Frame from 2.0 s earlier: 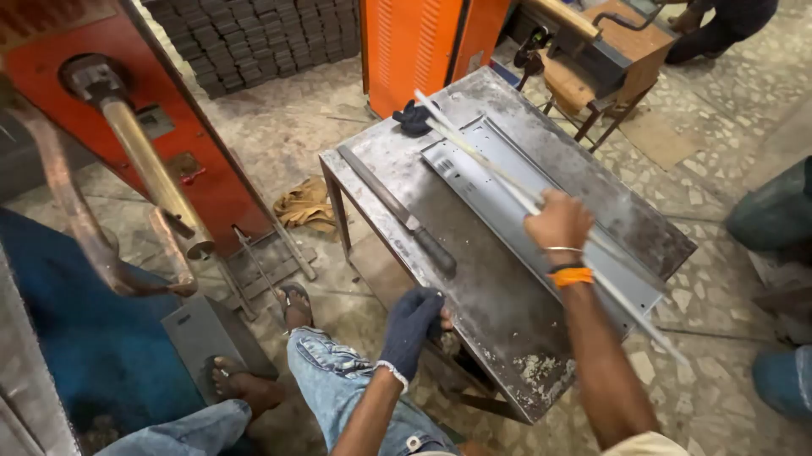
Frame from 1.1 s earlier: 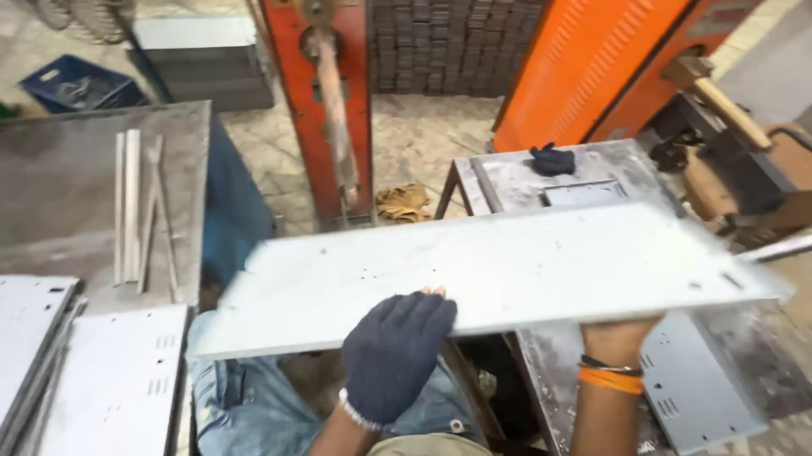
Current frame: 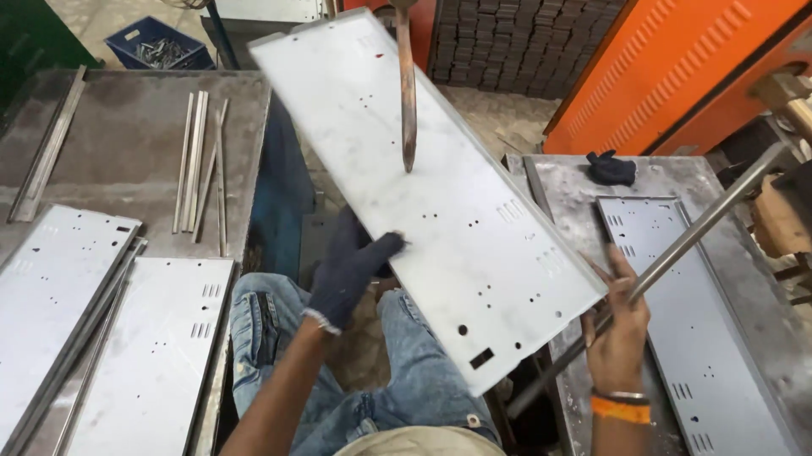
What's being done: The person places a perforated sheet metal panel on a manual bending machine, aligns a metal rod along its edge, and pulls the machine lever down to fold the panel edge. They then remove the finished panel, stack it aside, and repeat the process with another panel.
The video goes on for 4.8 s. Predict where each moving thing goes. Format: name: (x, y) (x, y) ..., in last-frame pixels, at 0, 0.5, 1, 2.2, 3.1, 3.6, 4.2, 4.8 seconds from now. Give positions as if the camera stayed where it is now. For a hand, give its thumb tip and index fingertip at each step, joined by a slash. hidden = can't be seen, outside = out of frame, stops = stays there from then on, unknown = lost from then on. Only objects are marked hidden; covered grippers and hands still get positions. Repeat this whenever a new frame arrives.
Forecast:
perforated sheet metal panel: (425, 196) (396, 216) (409, 192) (428, 194) (418, 188) (418, 202) (419, 193) (422, 190)
long square metal bar: (653, 272) (607, 230) (426, 148) (451, 116) (440, 117) (432, 125) (422, 116) (423, 114)
thin metal strip: (206, 193) (206, 193) (206, 193) (206, 193) (134, 81) (288, 158) (421, 126) (424, 123)
left hand: (394, 235)/(377, 197) (333, 154)/(325, 157) (306, 114)/(303, 113) (134, 92)/(139, 96) (102, 210)/(105, 187) (95, 169)/(102, 165) (257, 111)/(251, 97) (244, 120)/(253, 110)
right hand: (614, 276)/(614, 254) (600, 243)/(635, 232) (447, 159)/(444, 146) (445, 123)/(454, 118) (438, 122)/(446, 116) (435, 126)/(436, 123) (438, 129)/(434, 118) (436, 120)/(432, 113)

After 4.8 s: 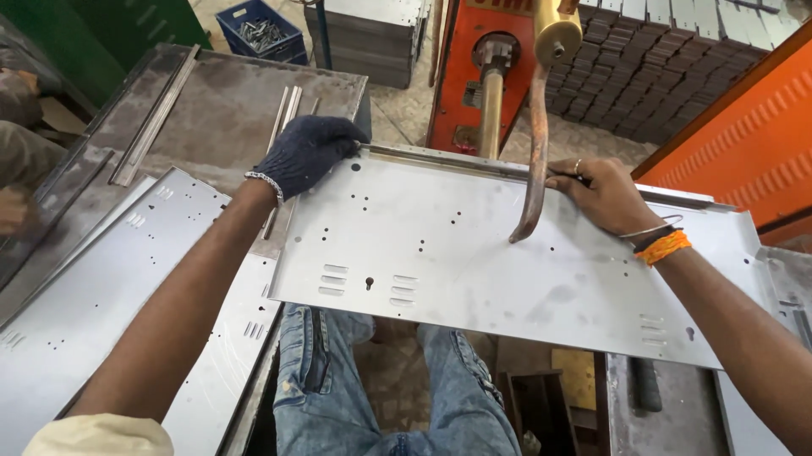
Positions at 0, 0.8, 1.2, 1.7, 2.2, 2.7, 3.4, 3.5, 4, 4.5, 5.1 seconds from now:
perforated sheet metal panel: (520, 253) (528, 248) (529, 249) (533, 240) (531, 245) (519, 246) (514, 261) (512, 263) (510, 256) (476, 317) (471, 344)
long square metal bar: (539, 174) (546, 169) (548, 168) (549, 161) (541, 166) (537, 172) (523, 177) (523, 179) (526, 174) (500, 229) (494, 250)
thin metal strip: (533, 179) (547, 175) (555, 176) (555, 169) (548, 173) (548, 180) (519, 184) (518, 186) (522, 181) (495, 235) (488, 256)
left hand: (352, 148)/(362, 139) (380, 144)/(386, 118) (380, 145)/(379, 141) (377, 143)/(374, 143) (362, 122)/(370, 106) (369, 155)/(379, 135) (374, 154)/(380, 144) (374, 154)/(383, 144) (368, 150)/(374, 141) (325, 201)/(332, 189) (321, 216)/(330, 204)
right hand: (551, 180)/(545, 170) (548, 175)/(542, 167) (546, 173)/(542, 164) (547, 169)/(555, 172) (543, 173)/(543, 164) (540, 179)/(539, 171) (695, 213)/(695, 205) (693, 214)/(695, 209) (695, 208)/(703, 205) (678, 269)/(674, 259) (678, 286)/(672, 276)

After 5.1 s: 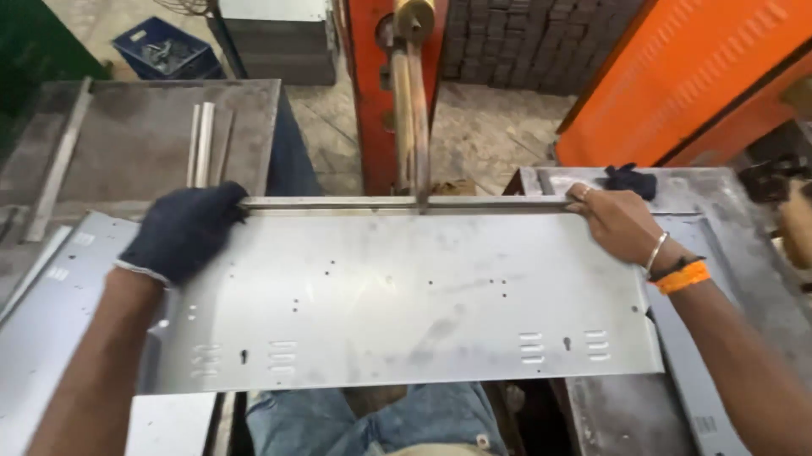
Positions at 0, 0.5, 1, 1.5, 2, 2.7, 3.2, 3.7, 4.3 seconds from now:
perforated sheet metal panel: (406, 294) (471, 266) (496, 261) (528, 267) (556, 270) (566, 283) (584, 284) (558, 268) (339, 264)
long square metal bar: (409, 203) (471, 181) (495, 177) (526, 187) (564, 190) (571, 199) (592, 202) (572, 187) (318, 179)
thin metal strip: (409, 210) (471, 188) (495, 185) (526, 195) (564, 198) (571, 207) (593, 210) (573, 194) (319, 185)
left hand: (231, 207)/(238, 194) (303, 188)/(309, 181) (323, 192)/(331, 186) (360, 177)/(354, 177) (402, 174)/(395, 182) (406, 157)/(394, 171) (411, 157)/(411, 157) (401, 144)/(401, 148) (137, 168)/(144, 170)
right hand: (578, 198)/(573, 191) (638, 188)/(632, 178) (659, 190)/(655, 182) (685, 201)/(684, 189) (716, 208)/(725, 194) (607, 209)/(618, 206) (633, 210)/(634, 200) (620, 210)/(626, 204) (465, 174)/(471, 171)

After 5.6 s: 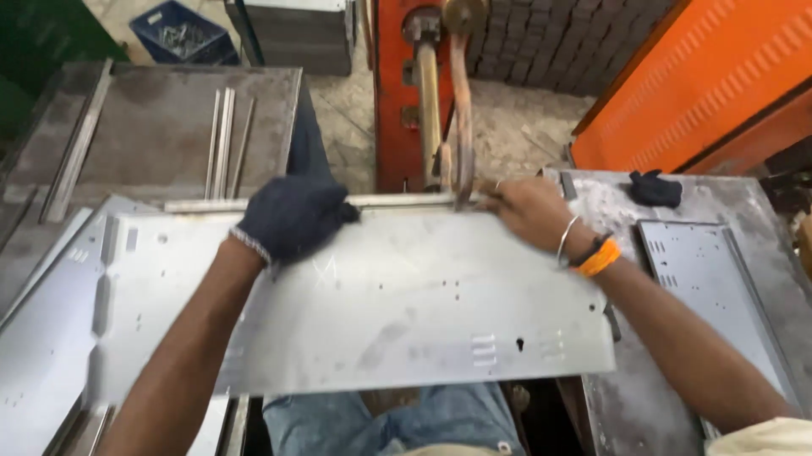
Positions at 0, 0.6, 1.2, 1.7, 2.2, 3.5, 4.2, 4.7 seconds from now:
perforated sheet metal panel: (349, 298) (281, 310) (274, 309) (281, 309) (277, 302) (380, 357) (381, 372) (378, 373)
long square metal bar: (336, 203) (288, 209) (281, 211) (285, 207) (275, 207) (372, 294) (382, 299) (383, 300)
thin metal strip: (336, 209) (288, 216) (281, 218) (285, 214) (275, 215) hidden hidden hidden
left hand: (353, 214)/(340, 215) (269, 224)/(262, 217) (264, 227)/(259, 216) (271, 221)/(264, 213) (262, 220)/(254, 211) (357, 306)/(353, 300) (379, 329)/(360, 303) (378, 333)/(373, 301)
right hand: (482, 202)/(498, 201) (492, 191)/(501, 190) (490, 195)/(490, 193) (493, 184)/(486, 179) (495, 187)/(500, 188) (538, 275)/(532, 255) (459, 313)/(466, 281) (425, 315)/(437, 291)

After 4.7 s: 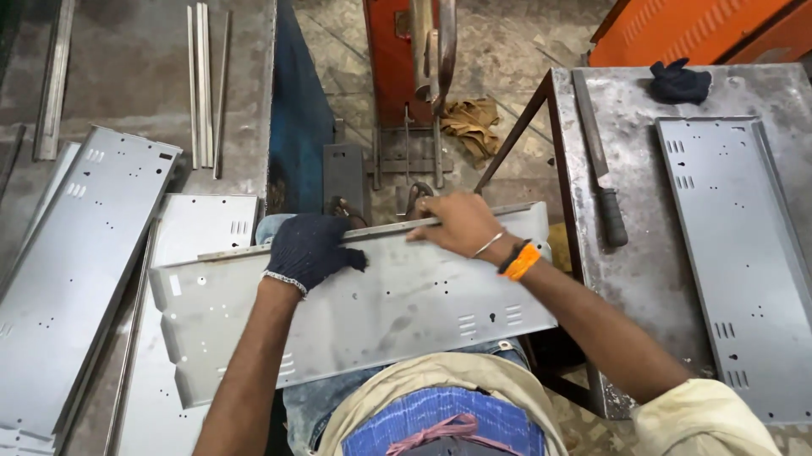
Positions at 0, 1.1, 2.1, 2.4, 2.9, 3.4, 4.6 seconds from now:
perforated sheet metal panel: (355, 301) (355, 296) (180, 359) (156, 365) (152, 363) (146, 289) (146, 289)
perforated sheet metal panel: (742, 266) (742, 266) (742, 266) (742, 266) (742, 266) (742, 266) (683, 223)
long square metal bar: (368, 232) (384, 229) (368, 210) (334, 219) (343, 231) (512, 224) (694, 170)
left hand: (365, 265)/(359, 234) (347, 274)/(345, 240) (92, 338)/(95, 337) (215, 317)/(144, 302) (238, 280)/(191, 268) (521, 256)/(521, 255) (613, 217)/(641, 234)
right hand: (412, 245)/(425, 220) (440, 230)/(444, 218) (421, 232)/(432, 221) (390, 241)/(402, 231) (388, 245)/(399, 233) (522, 270)/(529, 259) (730, 246)/(743, 236)

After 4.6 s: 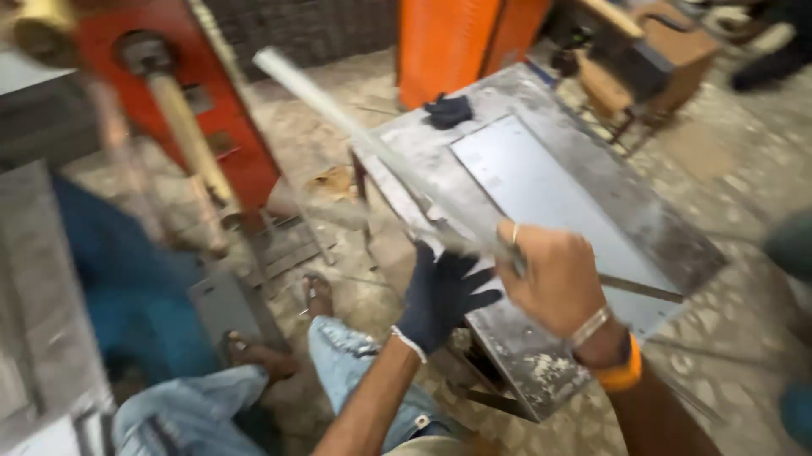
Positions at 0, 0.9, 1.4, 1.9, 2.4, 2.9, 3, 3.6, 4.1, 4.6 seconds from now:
perforated sheet metal panel: (469, 247) (187, 259) (114, 271) (61, 297) (39, 309) outside outside outside (62, 297) (163, 273)
long square metal bar: (444, 209) (226, 348) (413, 192) (209, 205) (215, 146) (212, 149) (212, 148) (206, 151) (195, 158) (199, 167)
left hand: (437, 255)/(469, 257) (321, 295)/(315, 286) (258, 344)/(260, 288) (247, 307)/(269, 288) (236, 334)/(219, 313) (5, 400)/outside (12, 404)/(6, 404) (14, 391)/outside outside unknown
right hand: (501, 256)/(504, 245) (228, 334)/(215, 330) (415, 194)/(420, 188) (215, 208)/(207, 203) (217, 145)/(216, 137) (234, 149)/(236, 142) (234, 153)/(246, 146) (231, 148)/(243, 145) (205, 161)/(208, 157) (194, 168)/(195, 163)

